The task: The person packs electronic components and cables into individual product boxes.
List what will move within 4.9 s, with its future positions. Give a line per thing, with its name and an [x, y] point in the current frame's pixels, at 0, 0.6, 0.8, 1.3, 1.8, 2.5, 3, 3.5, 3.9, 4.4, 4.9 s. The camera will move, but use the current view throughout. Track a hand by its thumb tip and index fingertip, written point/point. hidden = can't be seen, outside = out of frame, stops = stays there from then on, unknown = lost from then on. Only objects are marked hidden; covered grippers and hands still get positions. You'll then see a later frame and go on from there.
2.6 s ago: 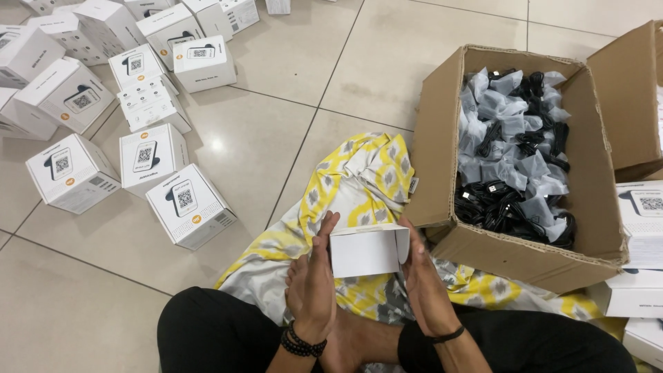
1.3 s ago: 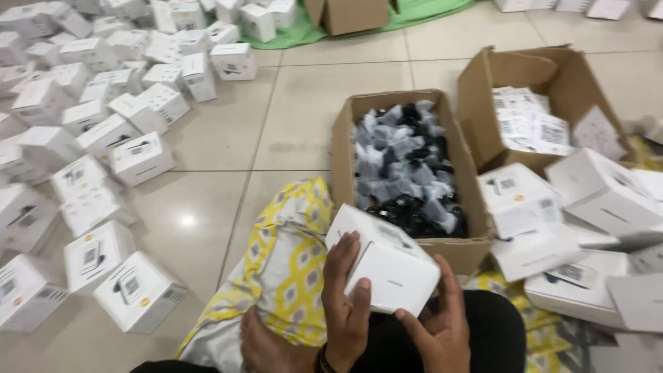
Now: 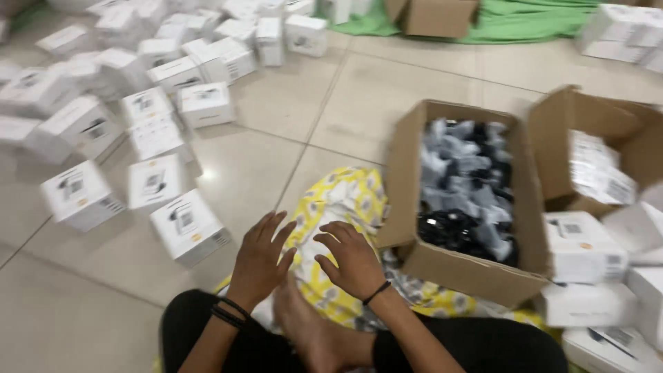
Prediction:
white product box: [190, 226] [183, 229] [210, 222] [328, 249] [343, 241] [341, 245] [333, 245] [337, 250] [334, 252] [338, 246] [338, 246]
white cardboard insert: hidden hidden hidden hidden hidden hidden [333, 253] [341, 251] [284, 201] [266, 235] [260, 238]
left hand: [294, 252]/[294, 223] [180, 252]/[173, 252] [194, 229]/[178, 222] [302, 228]/[290, 197] [347, 301]/[346, 256] [322, 257]/[328, 246] [328, 209]/[324, 187] [333, 256]/[327, 238] [280, 222]/[258, 199] [296, 242]/[286, 224] [438, 210]/[440, 207]
right hand: [320, 259]/[320, 240] [202, 239]/[220, 225] [234, 242]/[243, 236] [357, 259]/[348, 253] [361, 263]/[361, 270] [344, 279]/[346, 253] [341, 293]/[343, 282] [338, 292]/[344, 287] [340, 295]/[341, 276] [436, 215]/[435, 211] [442, 235]/[441, 227]

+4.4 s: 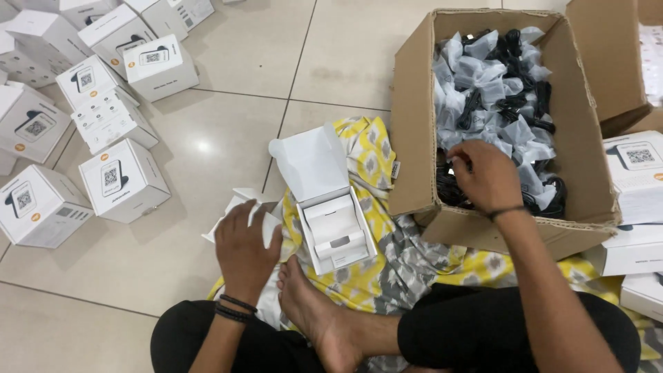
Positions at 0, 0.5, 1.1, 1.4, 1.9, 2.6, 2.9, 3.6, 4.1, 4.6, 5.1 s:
white product box: [335, 226] [335, 226] [335, 226] [335, 226] [335, 226] [326, 226] [327, 224] [310, 233] [310, 233] [332, 225] [328, 221]
white cardboard insert: [247, 220] [242, 223] [242, 223] [242, 223] [242, 223] [242, 223] [242, 223] [245, 222] [289, 214] [339, 228] [339, 219]
coiled black USB cable: hidden [460, 178] [488, 239] [373, 240] [335, 237] [315, 234] [318, 226] hidden hidden hidden hidden
component in translucent pouch: hidden hidden [470, 158] [361, 184] [308, 225] [335, 236] [333, 216] [333, 224] hidden hidden hidden
left hand: [279, 227]/[263, 208] [452, 160]/[454, 155] [451, 166]/[454, 155] [347, 199]/[350, 180] [313, 237]/[313, 226] [314, 241]/[306, 217] [322, 247]/[309, 214] [264, 256]/[224, 240] [262, 261]/[251, 232] [322, 256]/[310, 233] [358, 232]/[347, 198]
right hand: [450, 168]/[448, 162] [458, 187]/[456, 177] [480, 246]/[486, 229] [384, 246]/[382, 232] [325, 252]/[324, 232] [335, 231]/[339, 234] [334, 213]/[335, 221] [280, 210]/[276, 194] [311, 214]/[312, 189] [365, 228]/[365, 204] [359, 232]/[361, 206]

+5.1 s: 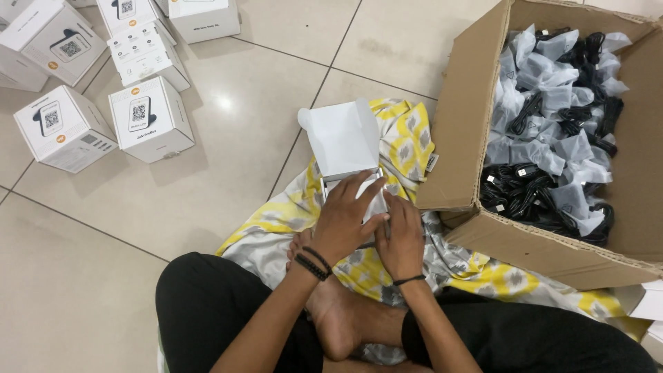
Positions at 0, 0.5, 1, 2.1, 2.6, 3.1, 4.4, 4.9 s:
white product box: [354, 202] [352, 203] [352, 204] [370, 219] [364, 229] [372, 222] outside outside
left hand: [381, 220]/[377, 183] [376, 224]/[378, 184] [358, 222]/[370, 190] [306, 187]/[332, 175] [340, 222]/[327, 202] [319, 197]/[338, 181] outside [553, 280]/[560, 235]
right hand: [381, 220]/[389, 194] [380, 238]/[391, 200] [380, 240]/[392, 202] [429, 169]/[385, 171] [397, 220]/[391, 210] [434, 215]/[410, 193] outside [632, 269]/[649, 243]

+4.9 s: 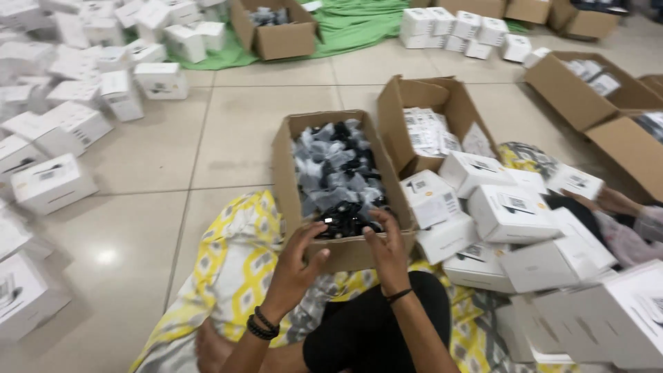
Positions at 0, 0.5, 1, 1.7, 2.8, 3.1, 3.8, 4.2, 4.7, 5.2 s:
white product box: hidden outside outside [219, 282] [237, 280] [232, 279] [231, 271] [242, 267] stops
left hand: [325, 252]/[323, 228] outside outside [210, 280]/[197, 255] [260, 310]/[256, 280] [262, 302]/[254, 280] [236, 294]/[241, 278] [238, 295]/[242, 278] [175, 220]/[144, 219] [244, 276]/[237, 257]
right hand: [368, 229]/[372, 213] outside outside [255, 289]/[261, 270] [283, 296]/[279, 283] [274, 300]/[268, 284] [253, 308]/[252, 279] [264, 304]/[260, 281] [252, 310]/[242, 280] [252, 305]/[251, 287]

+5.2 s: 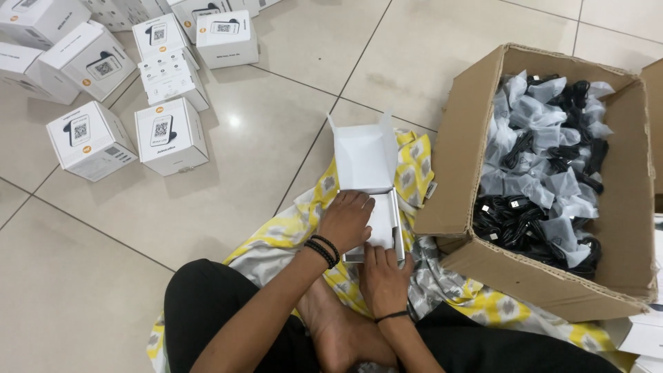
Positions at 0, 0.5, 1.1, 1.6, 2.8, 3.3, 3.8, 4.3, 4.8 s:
white cardboard insert: [375, 222] [367, 190] [290, 202] [272, 206] stops
coiled black USB cable: hidden hidden hidden [482, 204] [581, 226] [588, 232] [420, 236] [347, 220] [356, 224]
component in translucent pouch: hidden hidden hidden hidden hidden [567, 181] [350, 211] [315, 230] [361, 261]
left hand: [367, 229]/[368, 204] [352, 204]/[347, 171] [297, 210]/[283, 189] [374, 255]/[374, 239] [502, 204]/[507, 184] [542, 200]/[532, 179] [360, 230]/[355, 211] [329, 239]/[331, 236] [352, 270]/[356, 254]
right hand: [362, 264]/[369, 245] [362, 268]/[370, 242] [369, 267]/[384, 243] [500, 207]/[493, 192] [596, 219]/[596, 213] [628, 227]/[617, 217] [445, 225]/[433, 216] [353, 238]/[353, 221] [361, 272]/[361, 260]

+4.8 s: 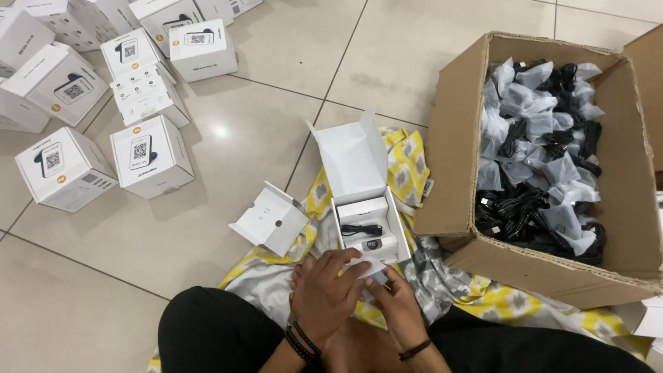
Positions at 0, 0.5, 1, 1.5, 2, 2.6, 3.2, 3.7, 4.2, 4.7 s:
white cardboard insert: [269, 219] [269, 219] [269, 219] [269, 219] [269, 219] [269, 214] [379, 225] [367, 232] stops
component in translucent pouch: [371, 271] [380, 270] [360, 232] [361, 216] [362, 214] [359, 227] hidden hidden hidden hidden
left hand: [364, 284]/[366, 266] [373, 290]/[377, 263] [353, 260]/[342, 225] [353, 266]/[344, 230] [358, 264]/[340, 224] [275, 254]/[251, 234] [346, 272]/[341, 230] [356, 267]/[339, 240] [351, 245]/[341, 231] [374, 244]/[379, 195]
right hand: [372, 282]/[369, 269] [386, 270]/[376, 258] [368, 229]/[371, 229] [369, 218]/[370, 215] [372, 224]/[374, 209] [281, 216]/[286, 191] [404, 232]/[412, 208] [399, 242]/[403, 222] [395, 247]/[402, 230] [391, 251]/[401, 239]

